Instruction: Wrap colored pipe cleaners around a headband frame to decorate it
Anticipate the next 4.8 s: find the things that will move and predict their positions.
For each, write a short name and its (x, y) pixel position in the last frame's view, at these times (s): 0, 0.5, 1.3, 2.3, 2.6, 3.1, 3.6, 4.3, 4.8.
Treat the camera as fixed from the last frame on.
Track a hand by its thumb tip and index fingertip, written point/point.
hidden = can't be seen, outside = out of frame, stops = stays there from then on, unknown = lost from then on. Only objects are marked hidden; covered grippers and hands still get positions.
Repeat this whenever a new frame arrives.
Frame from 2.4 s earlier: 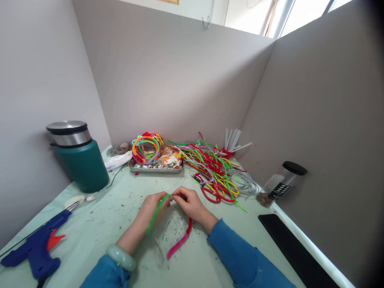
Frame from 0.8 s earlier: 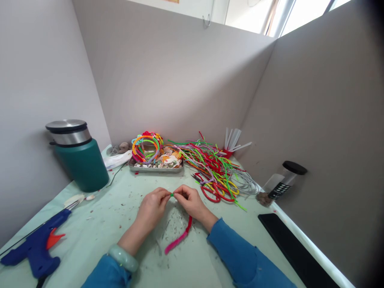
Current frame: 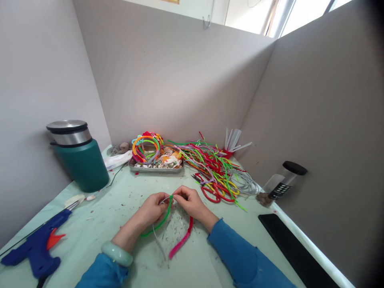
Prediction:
green pipe cleaner: (164, 218) (169, 208) (155, 191) (164, 186) (165, 191) (165, 212) (164, 216) (168, 213) (160, 188)
left hand: (172, 206)/(172, 205) (169, 201)/(172, 199) (171, 195)/(167, 207) (168, 197)/(173, 192) (170, 197)/(173, 196) (172, 196)/(172, 200) (172, 193)/(169, 208) (170, 200)/(172, 199) (172, 195)/(170, 205)

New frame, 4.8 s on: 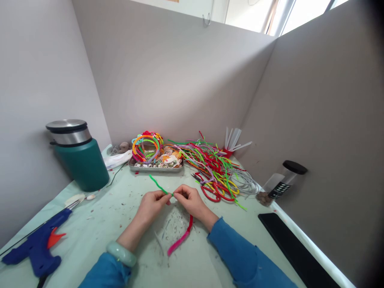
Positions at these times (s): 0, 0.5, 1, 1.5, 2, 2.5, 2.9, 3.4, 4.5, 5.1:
green pipe cleaner: (160, 187) (163, 190) (167, 183) (174, 186) (168, 187) (168, 188) (174, 209) (173, 209) (164, 188) (162, 187)
left hand: (172, 194)/(170, 204) (171, 193)/(165, 206) (168, 191)/(168, 192) (168, 196)/(174, 191) (167, 195)/(173, 192) (169, 195)/(176, 194) (172, 194)/(174, 192) (166, 201)/(172, 194) (171, 193)/(166, 205) (170, 191)/(166, 205)

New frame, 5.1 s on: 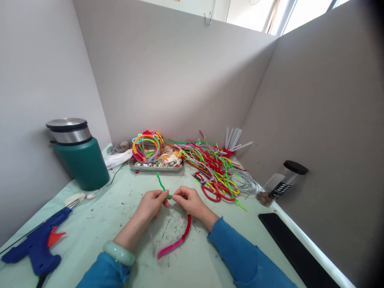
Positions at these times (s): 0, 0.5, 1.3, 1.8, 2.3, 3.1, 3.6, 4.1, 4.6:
headband wrapped in pink and red pipe cleaners: (189, 220) (187, 217) (188, 216) (189, 217) (184, 210) (188, 218) stops
green pipe cleaner: (163, 186) (161, 184) (160, 185) (160, 185) (152, 183) (147, 192) stops
left hand: (170, 190)/(167, 204) (168, 188)/(164, 199) (170, 188)/(162, 199) (170, 189)/(158, 200) (164, 184)/(157, 194) (168, 192)/(163, 197) (169, 192)/(163, 198) (169, 192)/(164, 197) (170, 193)/(167, 195)

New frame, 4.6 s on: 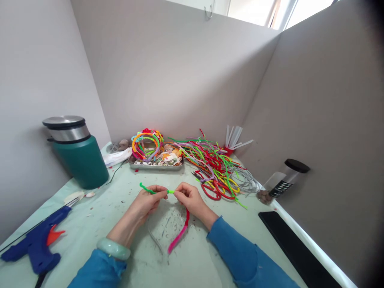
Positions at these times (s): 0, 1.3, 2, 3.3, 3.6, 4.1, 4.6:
green pipe cleaner: (148, 190) (156, 193) (157, 195) (162, 189) (161, 187) (162, 187) (169, 184)
left hand: (169, 191)/(167, 193) (171, 193)/(169, 196) (173, 194)/(172, 195) (171, 191)/(170, 192) (171, 191)/(168, 202) (170, 188)/(168, 197) (166, 186)/(164, 194)

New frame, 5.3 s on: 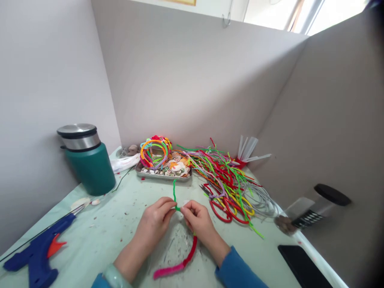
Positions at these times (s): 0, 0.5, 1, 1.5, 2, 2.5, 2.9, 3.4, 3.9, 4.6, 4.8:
green pipe cleaner: (175, 197) (178, 197) (177, 204) (179, 212) (170, 223) (171, 219) (168, 203) (173, 199) (179, 209) (173, 217) (173, 220)
left hand: (172, 209)/(178, 206) (172, 211)/(181, 207) (174, 210)/(180, 210) (177, 212)/(177, 217) (175, 217)/(179, 216) (174, 213)/(177, 213) (177, 211)/(175, 218) (173, 210)/(179, 205) (174, 210)/(179, 210) (176, 215)/(180, 214) (171, 215)/(177, 212)

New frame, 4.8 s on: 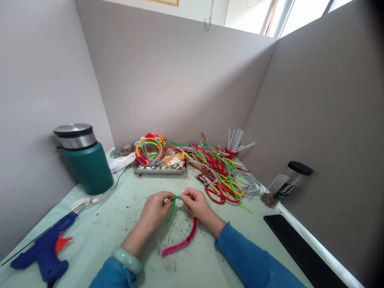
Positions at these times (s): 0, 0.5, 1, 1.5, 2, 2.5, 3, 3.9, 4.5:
green pipe cleaner: (173, 206) (175, 200) (170, 191) (173, 189) (174, 199) (173, 211) (176, 208) (171, 194) (175, 191)
left hand: (171, 202)/(176, 199) (174, 200)/(177, 200) (176, 196)/(174, 202) (171, 198)/(177, 191) (174, 198)/(177, 199) (178, 200)/(175, 209) (171, 206)/(175, 204) (178, 198)/(176, 207) (173, 198)/(179, 195)

